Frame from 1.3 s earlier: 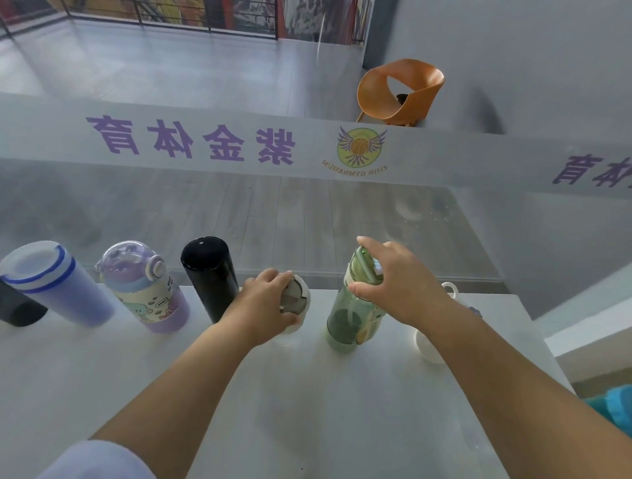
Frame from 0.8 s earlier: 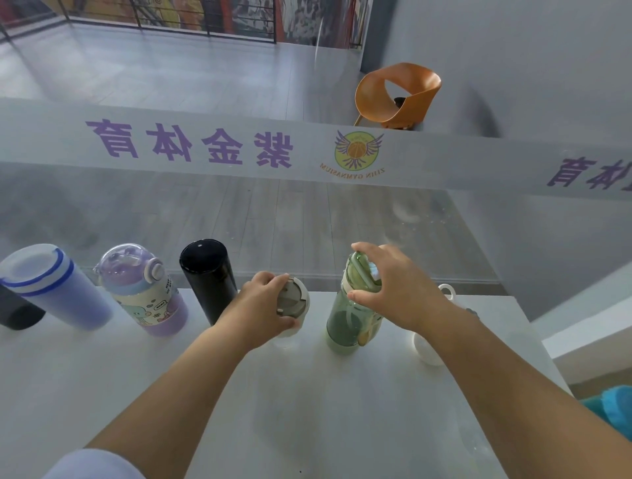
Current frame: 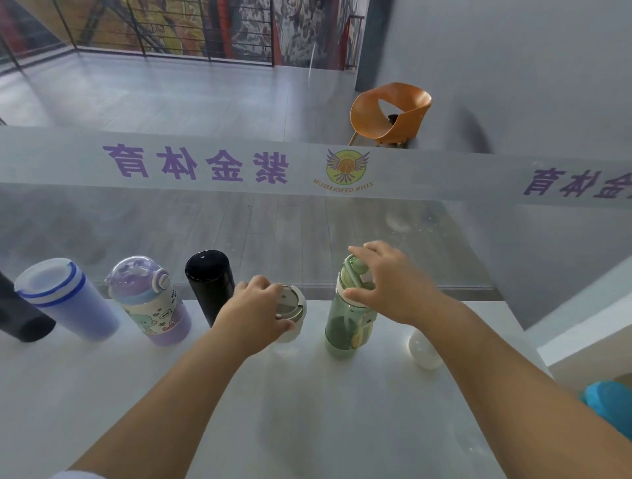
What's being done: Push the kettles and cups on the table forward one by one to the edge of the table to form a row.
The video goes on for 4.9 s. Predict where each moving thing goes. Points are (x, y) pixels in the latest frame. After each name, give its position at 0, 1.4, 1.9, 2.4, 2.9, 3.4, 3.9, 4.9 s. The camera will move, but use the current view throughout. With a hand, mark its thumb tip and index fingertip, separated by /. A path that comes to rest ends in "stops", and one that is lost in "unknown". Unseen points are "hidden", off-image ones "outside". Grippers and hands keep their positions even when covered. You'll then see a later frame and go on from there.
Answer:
white bottle with ring loop: (424, 347) (424, 347) (424, 347) (424, 347) (424, 347) (424, 347) (424, 347) (427, 323)
clear bottle with gray cap: hidden outside outside outside outside (403, 456) (483, 408) (502, 315)
left hand: (295, 318)/(284, 285) (473, 389)/(452, 363) outside/(425, 454) outside outside/(367, 469) outside/(412, 425) (465, 431)/(459, 379) (446, 331)/(436, 313)
right hand: (341, 289)/(348, 241) (552, 453)/(522, 395) outside/(477, 438) outside/(442, 446) outside/(450, 465) outside/(460, 429) (508, 431)/(504, 385) (511, 305)/(512, 284)

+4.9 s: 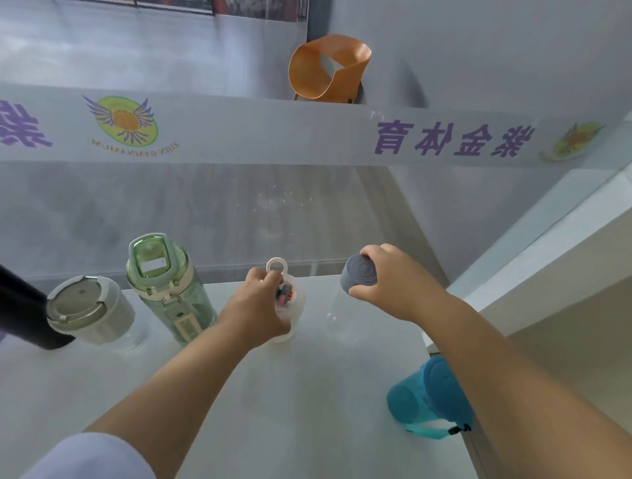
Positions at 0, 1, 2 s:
clear bottle with gray cap: (348, 293) (343, 299) (348, 310)
left hand: (289, 315)/(281, 295) (288, 301)/(277, 271) (332, 368)/(317, 334)
right hand: (348, 283)/(358, 258) (351, 283)/(360, 241) (434, 400)/(423, 352)

